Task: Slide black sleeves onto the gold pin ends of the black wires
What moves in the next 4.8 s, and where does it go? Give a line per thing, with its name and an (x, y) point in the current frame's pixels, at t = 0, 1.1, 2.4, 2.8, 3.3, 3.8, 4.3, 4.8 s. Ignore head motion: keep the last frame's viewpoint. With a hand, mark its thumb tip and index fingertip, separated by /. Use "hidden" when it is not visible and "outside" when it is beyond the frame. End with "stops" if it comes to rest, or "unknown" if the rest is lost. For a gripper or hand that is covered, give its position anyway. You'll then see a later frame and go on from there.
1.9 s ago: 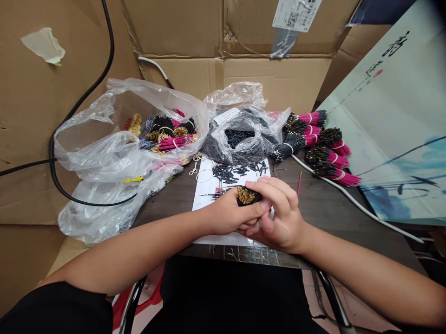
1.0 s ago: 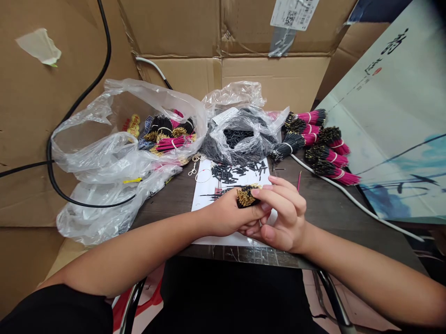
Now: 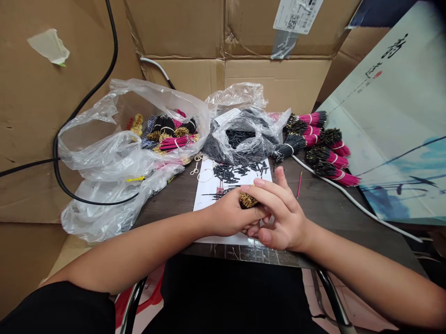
bundle of black wires with gold pins: (247, 199) (237, 197) (246, 199) (246, 195) (245, 198) (245, 192) stops
left hand: (276, 213)/(267, 221) (249, 195)/(248, 189) (250, 196)/(252, 192) (249, 193)/(250, 189) (252, 197)/(252, 194) (253, 191)/(251, 188) (252, 192)/(251, 188) (247, 191)/(248, 186)
right hand: (244, 237)/(247, 235) (247, 168)/(247, 169) (266, 190)/(258, 185) (267, 187)/(261, 183) (265, 189)/(260, 181) (272, 199)/(267, 192) (270, 200)/(265, 192) (269, 200)/(263, 191)

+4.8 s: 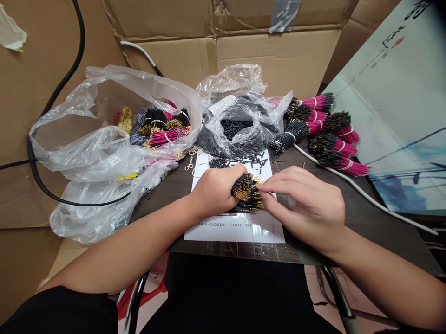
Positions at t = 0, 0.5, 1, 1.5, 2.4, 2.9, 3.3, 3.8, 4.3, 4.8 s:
small black sleeve: hidden hidden hidden hidden hidden hidden hidden (259, 180) (260, 191) hidden
left hand: (243, 186)/(245, 180) (243, 188)/(245, 180) (242, 187)/(245, 180) (240, 187)/(242, 180) (238, 188)/(242, 180) (247, 192)/(245, 189) (260, 200)/(254, 202) (256, 188)/(254, 190) (246, 192)/(248, 187) (243, 190)/(247, 183)
right hand: (266, 197)/(258, 188) (266, 200)/(256, 193) (266, 198)/(258, 191) (265, 197)/(259, 190) (265, 194)/(260, 190) (263, 198)/(258, 187) (262, 205)/(258, 185) (267, 187)/(263, 182) (267, 200)/(264, 192) (264, 200)/(258, 193)

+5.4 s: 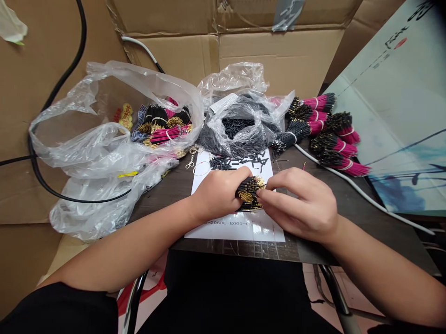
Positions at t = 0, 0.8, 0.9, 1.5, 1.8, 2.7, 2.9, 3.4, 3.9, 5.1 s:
bundle of black wires with gold pins: (247, 190) (247, 190) (244, 187) (242, 187) (242, 186) (246, 187) (247, 188) (241, 183) stops
left hand: (245, 190)/(249, 183) (248, 193)/(251, 188) (251, 192)/(252, 188) (261, 193)/(254, 193) (260, 188)/(250, 192) (246, 188)/(244, 189) (245, 191)/(244, 191) (267, 192)/(255, 204) (269, 192)/(247, 203) (267, 189)/(255, 206)
right hand: (266, 202)/(260, 197) (267, 206)/(257, 197) (264, 205)/(257, 189) (266, 191)/(260, 183) (281, 184)/(281, 178) (269, 197)/(263, 190) (268, 197)/(263, 190) (247, 224)/(255, 177) (239, 216)/(247, 197) (237, 235)/(261, 176)

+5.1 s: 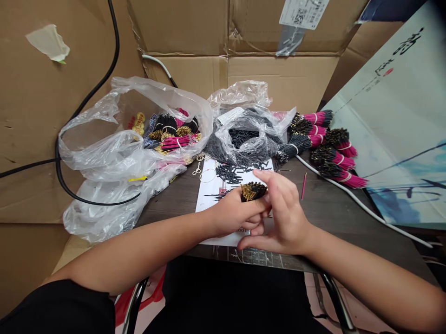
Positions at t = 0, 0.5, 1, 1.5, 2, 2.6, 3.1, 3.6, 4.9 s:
bundle of black wires with gold pins: (252, 192) (248, 190) (250, 193) (250, 191) (251, 193) (247, 193) (247, 192) (247, 193) (237, 182)
left hand: (275, 197)/(262, 213) (279, 196)/(258, 211) (278, 201)/(263, 217) (277, 196)/(261, 215) (275, 205)/(258, 218) (276, 210)/(255, 209) (281, 212)/(258, 208) (280, 211)/(255, 208) (249, 180)/(233, 185)
right hand: (244, 241)/(271, 184) (247, 224)/(255, 185) (247, 226)/(258, 188) (247, 220)/(257, 190) (247, 222)/(259, 199) (251, 212)/(259, 208) (248, 221)/(281, 223) (246, 224)/(270, 212) (287, 170)/(284, 170)

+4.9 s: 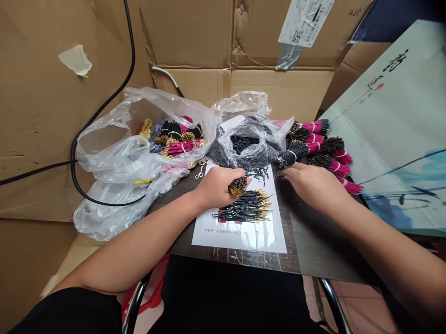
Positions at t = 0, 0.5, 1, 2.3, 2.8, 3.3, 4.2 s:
bundle of black wires with gold pins: (238, 186) (239, 189) (239, 189) (243, 191) (244, 191) (243, 192) (246, 196)
small black sleeve: hidden hidden hidden (255, 184) (260, 183) (263, 187) (272, 190)
left hand: (250, 184)/(234, 188) (252, 186)/(236, 190) (252, 186)/(236, 191) (256, 192)/(250, 189) (260, 192)/(254, 189) (260, 192)/(258, 190) (263, 198)/(259, 196)
right hand: (286, 176)/(283, 176) (276, 177)/(274, 179) (277, 176)/(271, 170) (262, 189)/(259, 186) (268, 190)/(263, 184) (264, 192)/(262, 187) (276, 196)/(277, 192)

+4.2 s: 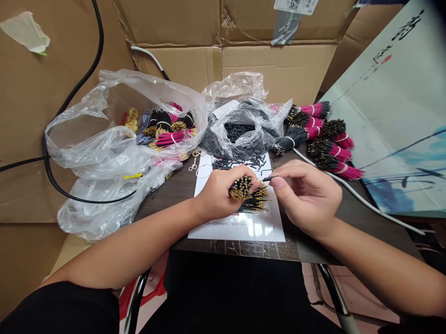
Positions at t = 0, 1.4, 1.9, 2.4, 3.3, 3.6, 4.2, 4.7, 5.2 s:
small black sleeve: (268, 179) (260, 187) (258, 188) (257, 189) (259, 191) (256, 193) hidden hidden hidden
left hand: (258, 188)/(254, 186) (255, 186)/(252, 185) (256, 187)/(252, 189) (255, 187)/(251, 186) (256, 187)/(253, 187) (255, 188)/(252, 188) (251, 186)/(251, 186) (268, 187)/(251, 195) (276, 194)/(248, 200)
right hand: (272, 185)/(273, 181) (262, 195)/(259, 189) (264, 199)/(258, 194) (262, 195)/(262, 191) (262, 197)/(263, 193) (261, 199)/(260, 197) (259, 205)/(252, 191) (245, 214)/(258, 174) (266, 198)/(256, 181)

